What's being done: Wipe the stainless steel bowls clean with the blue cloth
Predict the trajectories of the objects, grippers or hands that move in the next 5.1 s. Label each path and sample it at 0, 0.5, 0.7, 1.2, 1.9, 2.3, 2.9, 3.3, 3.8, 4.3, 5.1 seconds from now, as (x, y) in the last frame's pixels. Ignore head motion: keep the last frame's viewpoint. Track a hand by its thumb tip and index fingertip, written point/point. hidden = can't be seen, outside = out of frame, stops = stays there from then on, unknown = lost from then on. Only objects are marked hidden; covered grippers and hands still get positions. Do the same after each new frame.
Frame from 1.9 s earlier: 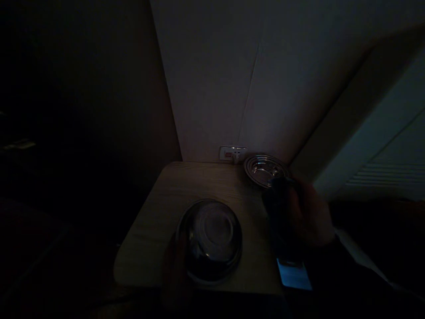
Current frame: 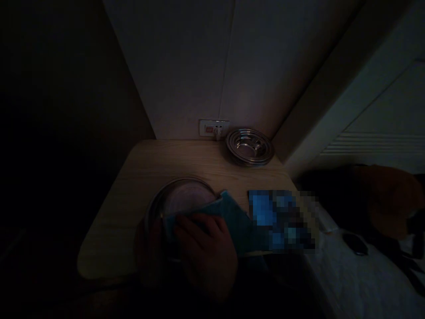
blue cloth: (227, 222) (230, 225) (221, 221) (218, 221) (225, 223) (227, 222) (220, 219) (221, 219) (213, 222) (220, 226) (222, 225)
right hand: (176, 242)/(172, 226) (179, 248)/(174, 233) (168, 239)/(164, 225) (176, 246)/(167, 232) (204, 253)/(190, 244) (205, 250)/(191, 241) (187, 240)/(179, 229) (188, 241)/(179, 230) (180, 247)/(169, 235) (187, 246)/(174, 235) (187, 244)/(174, 234)

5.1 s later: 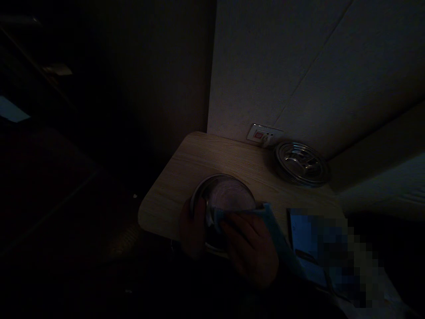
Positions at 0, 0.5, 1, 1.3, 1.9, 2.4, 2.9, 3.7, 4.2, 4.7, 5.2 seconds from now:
blue cloth: (268, 229) (270, 225) (259, 217) (265, 221) (262, 221) (259, 222) (266, 225) (266, 226) (266, 223) (264, 222) (261, 228)
right hand: (229, 233)/(219, 220) (245, 235)/(237, 221) (227, 227)/(220, 215) (231, 231)/(223, 220) (230, 235)/(222, 225) (226, 236)/(218, 225) (228, 240)/(220, 230) (238, 247)/(228, 236) (242, 237)/(232, 224) (243, 240)/(233, 227) (229, 244)/(219, 235)

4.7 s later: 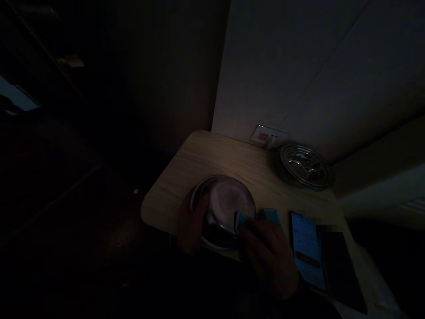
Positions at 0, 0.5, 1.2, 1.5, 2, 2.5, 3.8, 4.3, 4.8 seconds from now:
blue cloth: (268, 223) (266, 229) (267, 230) (262, 228) (270, 233) (273, 231) (269, 233) (263, 248) (286, 225)
right hand: (247, 240)/(237, 227) (232, 243)/(223, 234) (231, 238)/(220, 227) (224, 234)/(214, 223) (236, 247)/(228, 236) (238, 245)/(231, 234) (240, 246)/(231, 235) (264, 222)/(256, 212) (310, 200)/(313, 186)

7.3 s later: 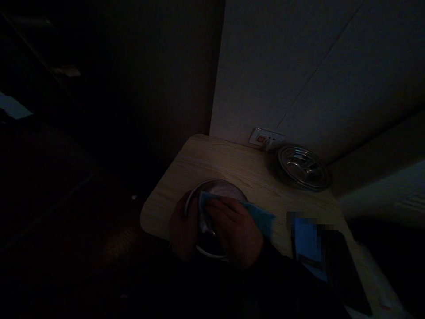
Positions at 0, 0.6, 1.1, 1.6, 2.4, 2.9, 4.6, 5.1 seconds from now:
stainless steel bowl: (217, 217) (222, 215) (218, 218) (223, 215) (220, 213) hidden hidden (221, 209)
blue cloth: (251, 217) (245, 226) (251, 214) (250, 234) (256, 227) (248, 225) (243, 226) (244, 226)
right hand: (217, 230)/(208, 218) (213, 233)/(201, 222) (219, 225)/(208, 216) (215, 233)/(203, 224) (237, 204)/(224, 195) (248, 216)/(240, 202) (232, 218)/(219, 206) (237, 217)/(228, 203)

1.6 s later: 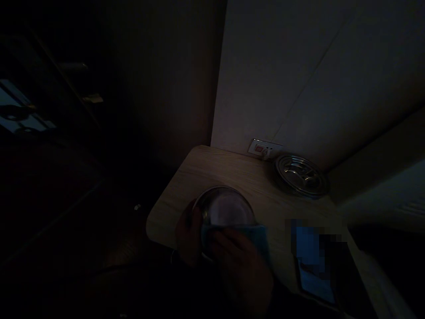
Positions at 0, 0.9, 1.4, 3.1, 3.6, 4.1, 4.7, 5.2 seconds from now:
blue cloth: (248, 238) (255, 232) (247, 231) (241, 231) (243, 231) (246, 225) (244, 237) (245, 234)
right hand: (216, 238)/(205, 230) (236, 210)/(224, 202) (247, 221)/(239, 208) (231, 224)/(219, 213) (236, 222)/(227, 210) (217, 228)/(206, 216) (225, 247)/(213, 236) (223, 246)/(211, 234)

